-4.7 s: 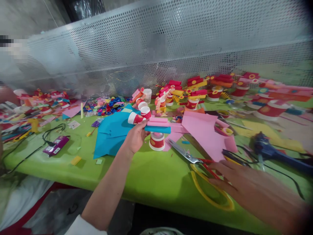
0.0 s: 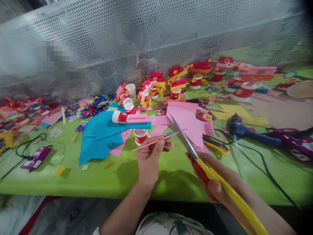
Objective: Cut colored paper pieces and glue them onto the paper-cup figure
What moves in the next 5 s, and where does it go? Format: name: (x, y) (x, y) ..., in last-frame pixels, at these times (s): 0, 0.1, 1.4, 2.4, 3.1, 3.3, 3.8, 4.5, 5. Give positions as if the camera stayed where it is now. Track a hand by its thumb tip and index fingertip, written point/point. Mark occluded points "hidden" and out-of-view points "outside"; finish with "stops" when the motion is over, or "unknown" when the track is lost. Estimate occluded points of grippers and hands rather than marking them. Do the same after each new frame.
scissors with red and yellow handles: (202, 164) (202, 165) (182, 155) stops
thin pink paper strip: (157, 140) (157, 140) (157, 146) (175, 126) (148, 119) (145, 120) stops
left hand: (163, 140)/(163, 138) (163, 140)/(163, 138) (163, 145)/(165, 148) (113, 122)/(113, 114) (133, 124)/(127, 116) (132, 124)/(126, 120) (129, 126)/(126, 120) (127, 132)/(124, 119) (128, 132)/(124, 119)
right hand: (209, 176)/(189, 153) (209, 176)/(189, 153) (173, 151)/(170, 149) (190, 130)/(186, 129) (164, 121)/(161, 116) (160, 121)/(157, 113) (164, 122)/(161, 112) (159, 121)/(155, 116) (160, 123)/(156, 116)

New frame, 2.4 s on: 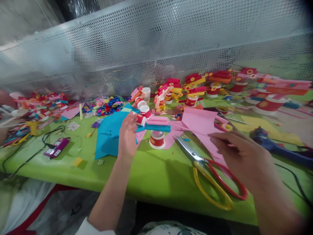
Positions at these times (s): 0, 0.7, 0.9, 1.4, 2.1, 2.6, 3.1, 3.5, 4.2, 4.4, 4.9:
thin pink paper strip: (196, 133) (167, 123) (164, 123) (164, 124) (161, 124) (162, 123) (162, 123) (161, 123) (188, 135) (198, 139) (196, 150)
left hand: (134, 121)/(134, 114) (153, 126)/(146, 118) (152, 126)/(145, 122) (148, 127)/(145, 121) (146, 133)/(143, 120) (146, 133)/(142, 120) (146, 133)/(142, 119) (145, 133)/(141, 119) (130, 127)/(122, 121) (137, 132)/(136, 130) (187, 150)/(186, 149)
right hand: (213, 138)/(208, 137) (184, 127)/(180, 121) (180, 126)/(176, 118) (183, 127)/(180, 117) (179, 126)/(174, 120) (179, 128)/(174, 120) (179, 128)/(173, 121) (176, 124)/(171, 120) unknown

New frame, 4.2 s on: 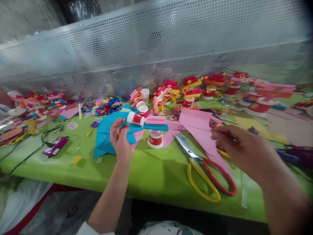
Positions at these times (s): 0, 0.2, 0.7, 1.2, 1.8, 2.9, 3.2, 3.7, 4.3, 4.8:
thin pink paper strip: (184, 133) (193, 136) (192, 147) (195, 151) (199, 154) (194, 152) (194, 154) (195, 152) (192, 149) (192, 148)
blue hot glue gun: (289, 155) (289, 155) (289, 155) (289, 155) (289, 155) (289, 155) (289, 155) (289, 155) (258, 144) (258, 143)
left hand: (129, 126)/(122, 120) (136, 130)/(136, 128) (184, 146)/(182, 146) (196, 155)/(188, 151) (196, 153)/(195, 151) (194, 152)/(190, 150) (196, 154)/(193, 153) (192, 152)/(189, 149) (190, 150)/(186, 146) (189, 149)/(185, 145)

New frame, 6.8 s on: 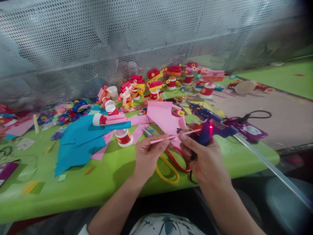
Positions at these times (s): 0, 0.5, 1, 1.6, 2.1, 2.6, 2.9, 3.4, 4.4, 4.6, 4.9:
thin pink paper strip: (175, 135) (173, 135) (173, 136) (175, 138) (162, 131) stops
blue hot glue gun: (211, 122) (210, 123) (203, 123) (206, 125) (225, 127) (208, 152) (203, 153) stops
left hand: (170, 140)/(168, 135) (169, 140)/(168, 135) (170, 141)/(169, 136) (171, 144)/(170, 137) (159, 134)/(158, 131) stops
right hand: (178, 133)/(187, 133) (179, 132)/(190, 134) (176, 133)/(182, 136) (176, 135)/(185, 139) (205, 129)/(201, 131) (190, 159)/(189, 163) (188, 161)/(188, 165) (188, 161)/(189, 167) stops

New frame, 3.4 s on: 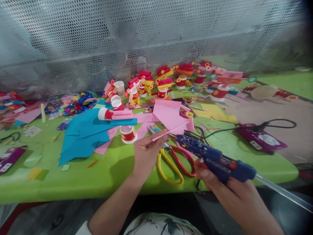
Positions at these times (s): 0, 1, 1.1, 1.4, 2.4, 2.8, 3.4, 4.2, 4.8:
blue hot glue gun: (216, 159) (215, 159) (215, 159) (216, 158) (219, 157) (220, 157) (221, 156) (224, 155) (225, 154)
right hand: (197, 167)/(196, 172) (198, 164)/(198, 174) (198, 165)/(198, 175) (198, 164)/(197, 174) (199, 162)/(200, 173) (200, 161)/(201, 174) (202, 160)/(206, 174) (204, 159)/(209, 175) (204, 157)/(212, 177)

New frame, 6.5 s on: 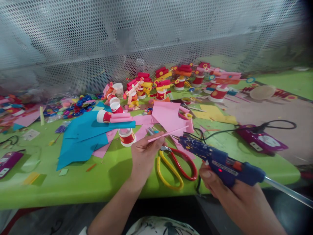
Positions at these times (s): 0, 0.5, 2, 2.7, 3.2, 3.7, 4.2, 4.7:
thin pink paper strip: (168, 133) (168, 134) (161, 131) (158, 132) (164, 135) (153, 138) (161, 128) (158, 120)
blue hot glue gun: (222, 163) (214, 161) (260, 134) (212, 129) (209, 127) (202, 123) hidden hidden
left hand: (166, 137)/(163, 132) (166, 138)/(163, 132) (159, 134)/(156, 130) (157, 136)/(154, 131) (159, 137)/(157, 132) (153, 147)/(151, 139) (100, 128)/(94, 116) (119, 131)/(114, 107)
right hand: (198, 167)/(203, 181) (195, 167)/(200, 183) (235, 141)/(248, 154) (214, 132)/(215, 126) (189, 132)/(181, 126) (174, 138)/(176, 139) (177, 132)/(178, 132) (172, 123)/(174, 124)

